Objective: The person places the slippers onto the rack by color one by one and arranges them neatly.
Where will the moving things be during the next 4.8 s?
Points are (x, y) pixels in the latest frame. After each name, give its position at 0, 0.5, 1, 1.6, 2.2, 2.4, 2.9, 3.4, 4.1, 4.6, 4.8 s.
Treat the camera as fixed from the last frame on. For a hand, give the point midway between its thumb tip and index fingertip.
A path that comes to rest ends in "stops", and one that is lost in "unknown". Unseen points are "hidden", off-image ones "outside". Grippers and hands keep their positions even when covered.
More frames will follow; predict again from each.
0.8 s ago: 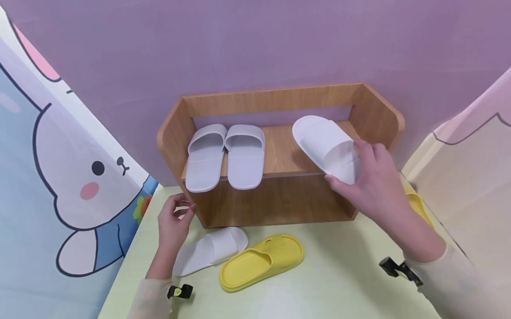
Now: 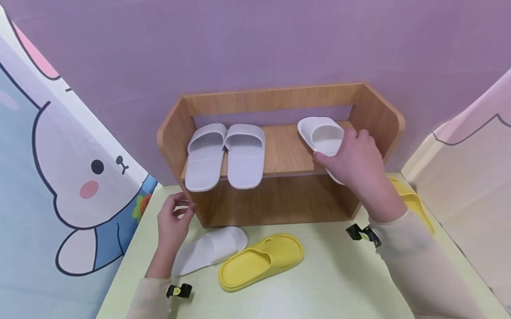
right hand: (331, 146) (329, 142) (329, 143) (330, 145) (335, 128) (339, 128) (387, 166) (390, 182) (373, 184) (369, 187) (369, 186)

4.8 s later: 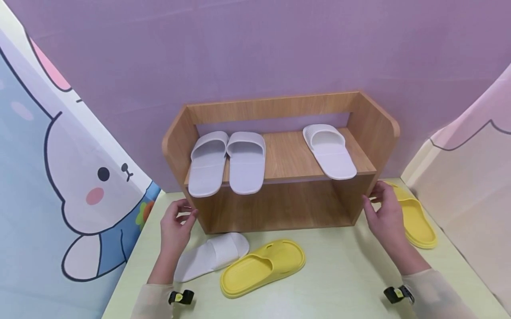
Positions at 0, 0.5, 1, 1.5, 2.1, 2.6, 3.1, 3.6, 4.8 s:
white slipper: (212, 256) (212, 256) (212, 256) (212, 256) (212, 256) (213, 255) (213, 255) (212, 252) (247, 241)
left hand: (192, 206) (192, 206) (192, 213) (199, 233) (204, 253) (206, 260) (205, 260) (202, 257) (232, 249)

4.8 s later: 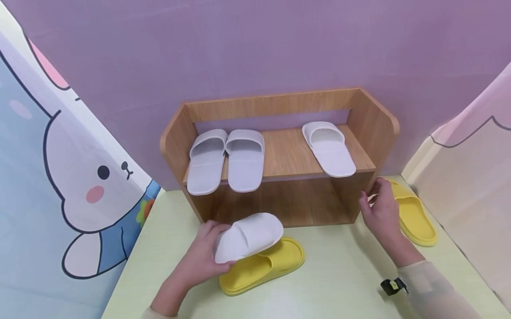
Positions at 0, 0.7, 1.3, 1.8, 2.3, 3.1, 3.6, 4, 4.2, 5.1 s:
white slipper: (246, 238) (275, 228) (284, 219) (283, 190) (281, 155) (280, 145) (288, 144) (290, 145) (292, 146) (293, 154)
left hand: (231, 246) (258, 238) (266, 234) (266, 204) (268, 172) (275, 156) (283, 154) (285, 152) (290, 152) (290, 153)

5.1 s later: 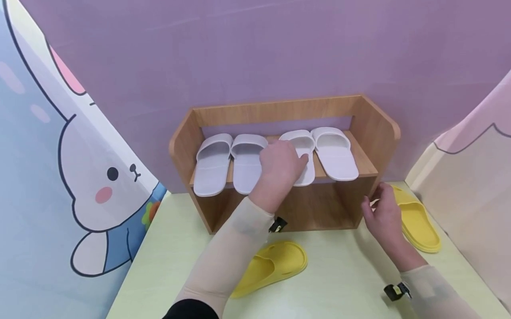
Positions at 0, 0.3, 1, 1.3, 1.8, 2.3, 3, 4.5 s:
left hand: (294, 157) (295, 159) (288, 188) (280, 215) (267, 248) (257, 262) (253, 273) (250, 273)

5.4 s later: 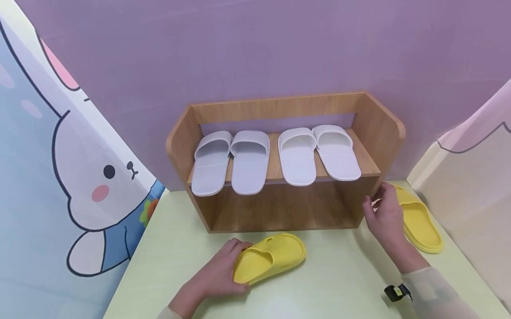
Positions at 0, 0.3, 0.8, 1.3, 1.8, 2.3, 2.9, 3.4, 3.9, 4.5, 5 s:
yellow slipper: (267, 260) (263, 249) (250, 224) (235, 210) (234, 207) (234, 206) (234, 206) (233, 207) (231, 214) stops
left hand: (249, 267) (246, 258) (237, 239) (228, 226) (228, 220) (229, 221) (230, 221) (231, 222) (218, 226) (200, 208) (198, 211)

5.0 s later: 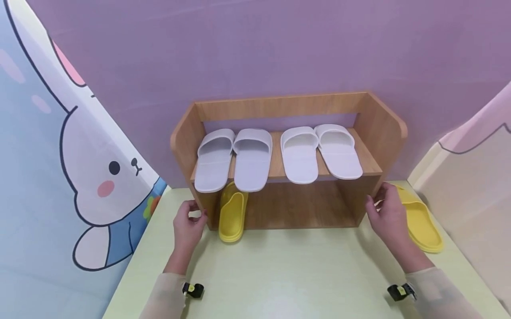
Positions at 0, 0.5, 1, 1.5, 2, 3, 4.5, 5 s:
yellow slipper: (418, 220) (418, 220) (418, 220) (407, 209) (408, 209) (402, 198) (430, 173) hidden
right hand: (373, 192) (402, 197) (414, 211) (411, 214) (414, 215) (408, 209) (425, 203) (416, 210)

